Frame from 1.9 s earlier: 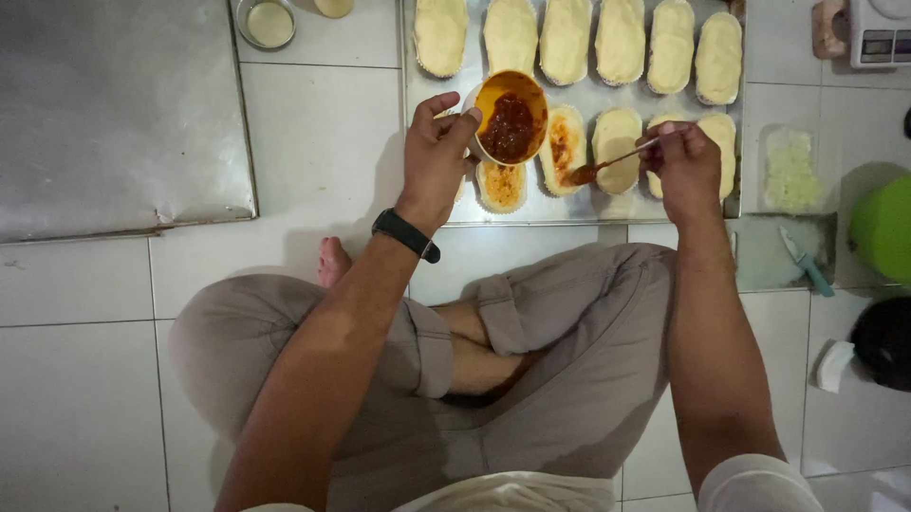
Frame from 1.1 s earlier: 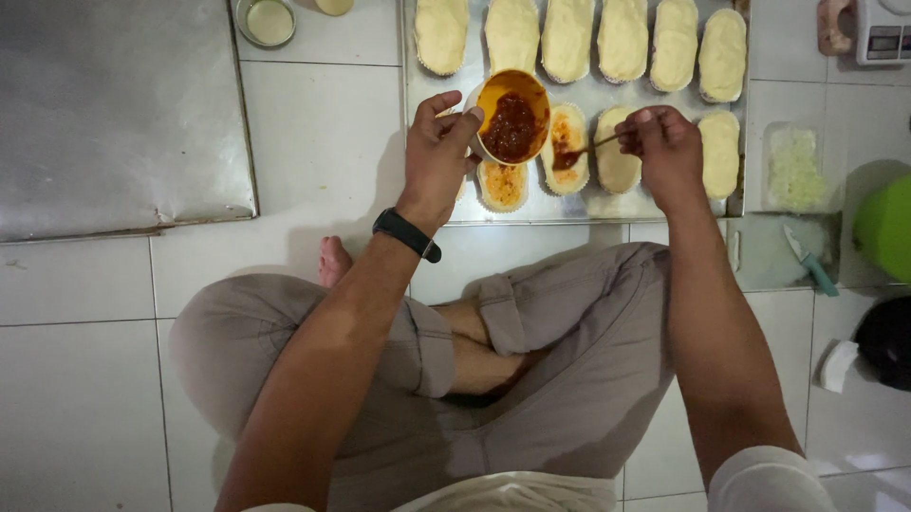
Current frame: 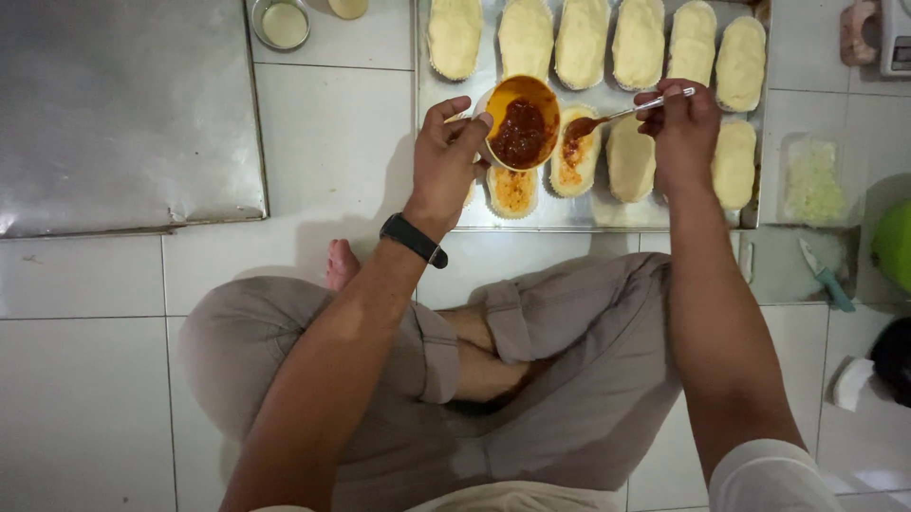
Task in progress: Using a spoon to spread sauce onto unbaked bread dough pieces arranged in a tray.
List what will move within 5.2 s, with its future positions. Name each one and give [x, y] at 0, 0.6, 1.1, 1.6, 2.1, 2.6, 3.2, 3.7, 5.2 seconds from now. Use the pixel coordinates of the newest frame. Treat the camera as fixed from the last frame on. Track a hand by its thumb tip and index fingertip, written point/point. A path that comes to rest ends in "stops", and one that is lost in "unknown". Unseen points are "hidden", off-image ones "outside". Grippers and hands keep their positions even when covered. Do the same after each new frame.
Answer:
long metal spoon: [626, 111] [609, 122] [624, 112] [617, 123] [619, 110] [627, 106] [634, 101] [643, 99] [659, 111]
right hand: [674, 86]/[663, 87] [650, 100]/[645, 96] [666, 96]/[662, 91] [654, 102]/[647, 96] [655, 91]/[652, 88] [667, 87]/[663, 83] [675, 86]/[672, 84] [686, 83]/[682, 82] [726, 85]/[714, 78]

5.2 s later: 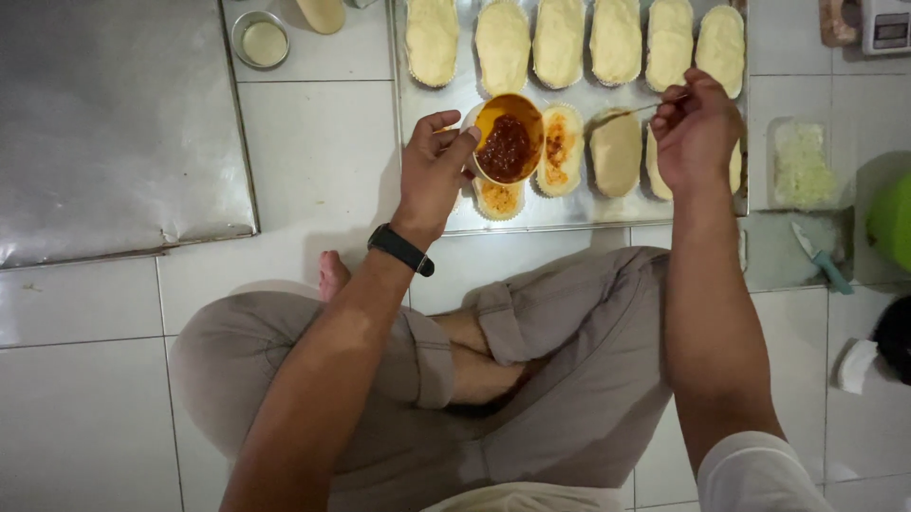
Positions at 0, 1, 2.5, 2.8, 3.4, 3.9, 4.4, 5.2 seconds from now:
long metal spoon: [641, 108] [600, 139] [618, 105] [627, 99] [600, 126] [585, 166] [581, 161] [569, 161]
right hand: [704, 80]/[693, 74] [638, 98]/[631, 100] [669, 79]/[663, 81] [684, 74]/[681, 73] [626, 134]/[618, 127] [599, 177]/[594, 161] [592, 174]/[589, 157] [575, 168]/[571, 153]

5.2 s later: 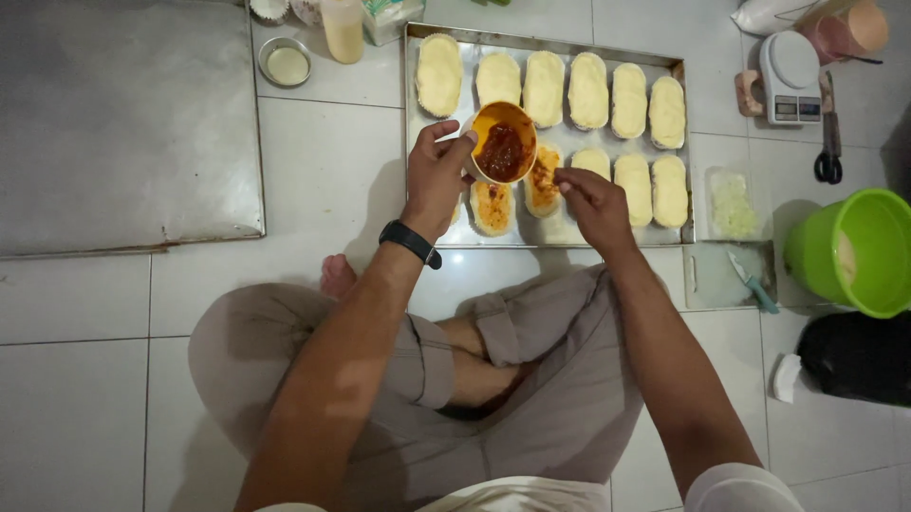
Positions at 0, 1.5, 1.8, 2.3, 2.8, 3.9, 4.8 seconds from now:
paper cup of red sauce: [501, 142] [504, 149] [501, 148] [505, 151] [508, 154] [513, 159] [501, 152]
long metal spoon: [557, 181] [581, 163] [579, 164] [579, 172] [571, 169] [556, 175] [609, 154]
left hand: [469, 135]/[457, 126] [476, 141]/[463, 131] [467, 144]/[458, 131] [472, 145]/[462, 131] [480, 144]/[468, 136] [490, 147]/[475, 135] [474, 143]/[461, 135]
right hand: [562, 187]/[559, 173] [591, 173]/[588, 164] [590, 177]/[587, 164] [585, 176]/[581, 171] [578, 178]/[574, 169] [562, 193]/[562, 183] [652, 154]/[644, 147]

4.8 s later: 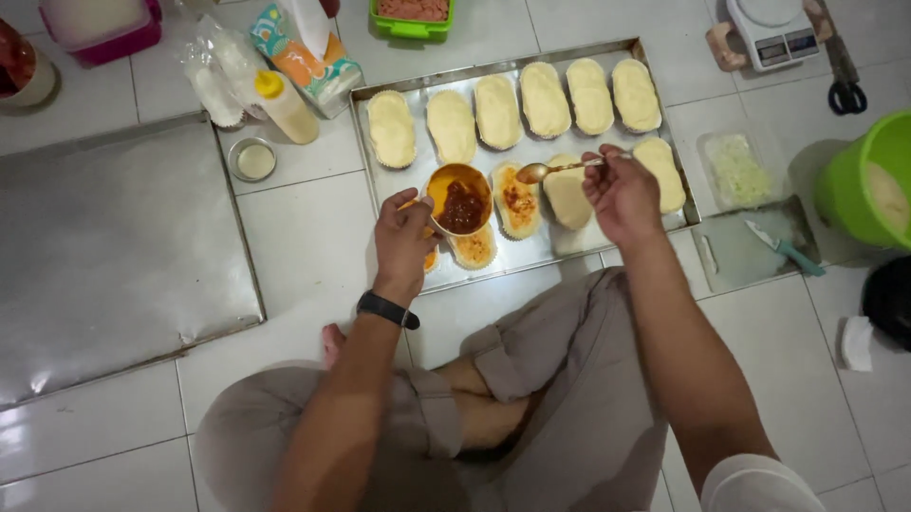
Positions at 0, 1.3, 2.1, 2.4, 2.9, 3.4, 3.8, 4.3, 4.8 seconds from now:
long metal spoon: [572, 166] [545, 187] [541, 191] [537, 190] [571, 164] [542, 196] [527, 220] stops
right hand: [614, 155]/[606, 150] [575, 154]/[574, 158] [562, 160]/[559, 165] [555, 161]/[552, 166] [605, 137]/[599, 138] [550, 200]/[540, 190] [539, 240]/[528, 221] [534, 240]/[523, 226] [541, 232]/[531, 219]

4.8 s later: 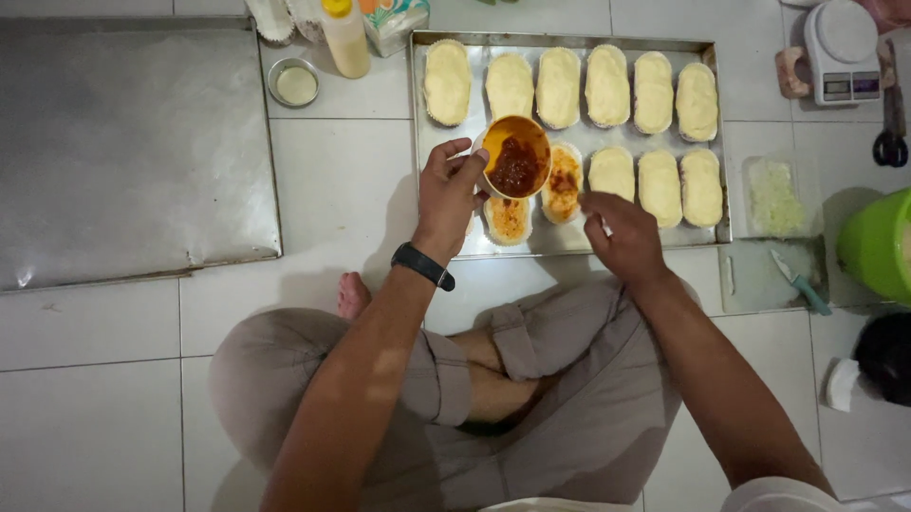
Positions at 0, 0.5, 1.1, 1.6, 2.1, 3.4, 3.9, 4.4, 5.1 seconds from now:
long metal spoon: [581, 202] [586, 186] [576, 184] [579, 172] [574, 169] [598, 175] [587, 194] [592, 191] [582, 186]
right hand: [591, 213]/[583, 198] [594, 192]/[589, 179] [584, 193]/[577, 181] [584, 185]/[578, 171] [582, 185]/[575, 173] [607, 172]/[601, 165] [598, 189]/[590, 183] [597, 187]/[590, 181] [602, 161]/[598, 162]

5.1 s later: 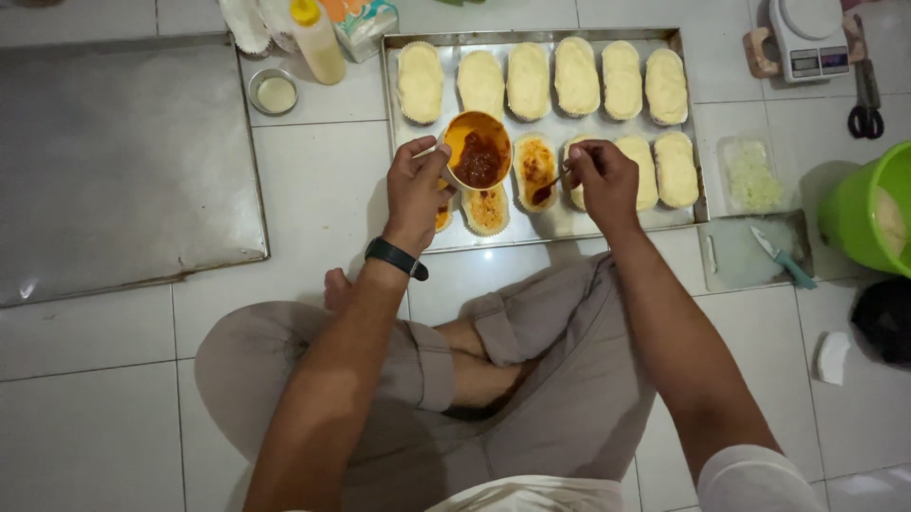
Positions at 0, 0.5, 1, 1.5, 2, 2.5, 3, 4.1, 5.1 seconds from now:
paper cup of red sauce: [475, 151] [476, 152] [476, 152] [474, 155] [472, 165] [493, 174] [505, 176] [539, 146] [527, 142]
long metal spoon: [559, 176] [552, 161] [550, 151] [555, 149] [603, 134] [648, 165] [633, 193] [587, 136] [635, 137]
left hand: [444, 147]/[435, 141] [445, 149]/[437, 141] [444, 148]/[436, 141] [443, 151]/[433, 144] [441, 163]/[432, 155] [458, 174]/[449, 163] [472, 173]/[464, 161] [509, 145]/[498, 134] [499, 141]/[487, 132]
right hand: [576, 151]/[573, 152] [567, 134]/[563, 137] [574, 126]/[569, 127] [582, 125]/[575, 125] [657, 115]/[644, 118] [698, 157]/[685, 149] [711, 195]/[685, 181] [615, 138]/[610, 132] [688, 130]/[679, 123]

